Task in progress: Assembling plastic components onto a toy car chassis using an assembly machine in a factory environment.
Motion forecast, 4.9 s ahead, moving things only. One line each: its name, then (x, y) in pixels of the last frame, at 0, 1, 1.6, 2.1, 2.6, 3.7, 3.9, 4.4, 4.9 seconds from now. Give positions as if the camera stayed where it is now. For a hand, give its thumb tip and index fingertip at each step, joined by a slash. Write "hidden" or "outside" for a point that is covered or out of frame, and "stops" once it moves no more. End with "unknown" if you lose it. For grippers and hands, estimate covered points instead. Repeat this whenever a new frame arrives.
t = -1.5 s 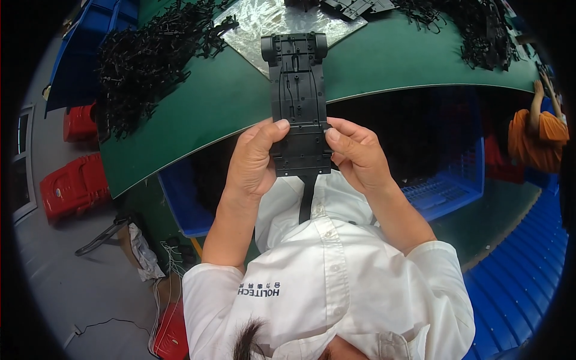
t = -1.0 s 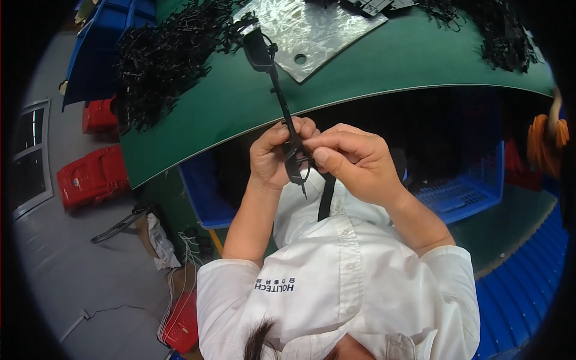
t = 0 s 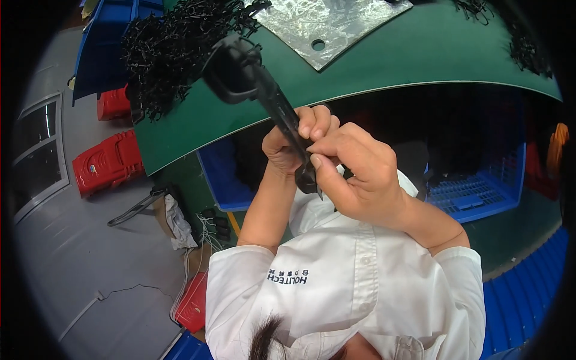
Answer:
black plastic toy car chassis: (277, 110) (343, 83) (345, 79) (346, 78) (240, 123) (248, 228) (253, 230) (253, 236) (252, 237)
left hand: (280, 134)/(300, 138) (330, 104)/(344, 101) (334, 99)/(348, 99) (335, 98)/(348, 98) (252, 145)/(269, 143) (263, 191)/(268, 194) (271, 196)/(272, 195) (270, 203)/(274, 201) (274, 199)/(272, 202)
right hand: (324, 159)/(323, 154) (367, 115)/(356, 105) (366, 111)/(359, 99) (364, 109)/(359, 100) (292, 166)/(287, 163) (298, 197)/(291, 192) (299, 200)/(295, 196) (302, 205)/(298, 199) (304, 203)/(298, 201)

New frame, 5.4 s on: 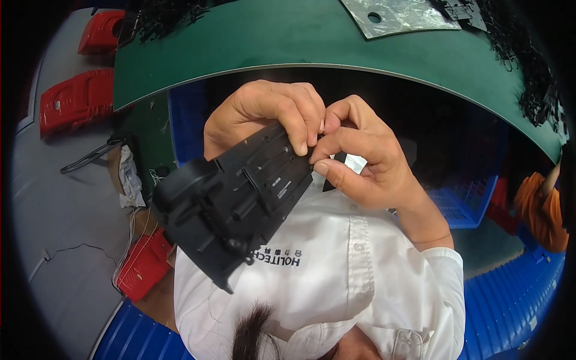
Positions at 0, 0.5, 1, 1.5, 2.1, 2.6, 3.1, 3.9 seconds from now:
black plastic toy car chassis: (252, 190) (262, 196) (341, 58) (358, 57) (368, 57) (375, 50) (381, 50) (388, 48)
left hand: (296, 159)/(298, 153) (308, 158)/(305, 158) (324, 92)/(336, 75) (346, 76)/(353, 78) (356, 100)/(364, 68) (349, 86)/(351, 64) (334, 61)/(353, 62) (325, 47)/(363, 54)
right hand: (325, 165)/(324, 161) (332, 169)/(329, 165) (350, 125)/(345, 110) (378, 117)/(391, 71) (400, 100)/(393, 70) (403, 96)/(399, 70) (401, 92)/(400, 76) (404, 93)/(403, 77)

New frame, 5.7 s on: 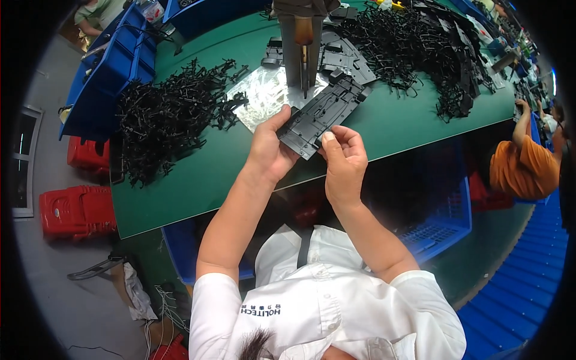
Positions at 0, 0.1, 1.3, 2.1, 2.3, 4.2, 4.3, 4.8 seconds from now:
black plastic toy car chassis: (324, 112) (324, 111) (324, 102) (322, 101) (321, 101) (320, 100) (317, 100) (313, 102)
left hand: (285, 107)/(306, 109) (286, 105)/(305, 107) (283, 95)/(306, 94) (282, 93)/(300, 94) (281, 93)/(301, 95) (278, 92)/(299, 95) (277, 92)/(298, 95) (274, 94)/(296, 96)
right hand: (328, 136)/(332, 130) (327, 134)/(332, 128) (322, 126)/(330, 119) (320, 123)/(329, 118) (320, 123)/(328, 117) (318, 123)/(325, 116) (317, 123)/(324, 116) (313, 126)/(320, 119)

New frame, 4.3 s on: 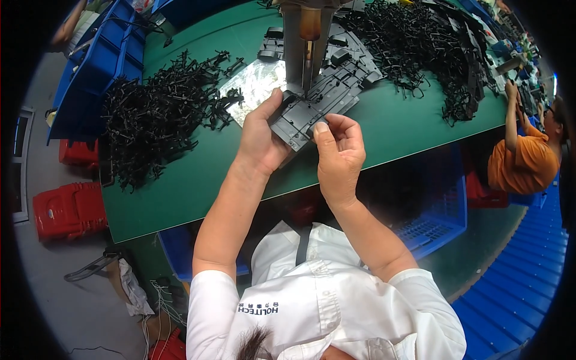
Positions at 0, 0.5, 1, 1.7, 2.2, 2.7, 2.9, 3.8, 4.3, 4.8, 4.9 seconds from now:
left hand: (276, 90)/(299, 93) (273, 92)/(297, 94) (271, 89)/(294, 92) (270, 86)/(292, 88) (269, 85)/(292, 89) (267, 82)/(290, 88) (269, 80)/(288, 88) (267, 81)/(291, 87) (266, 84)/(291, 87) stops
right hand: (320, 127)/(327, 118) (316, 129)/(324, 121) (311, 126)/(320, 118) (307, 121)/(317, 114) (305, 119)/(315, 112) (301, 117)/(313, 112) (302, 117)/(314, 111) (304, 120)/(314, 112) (305, 122)/(315, 114) stops

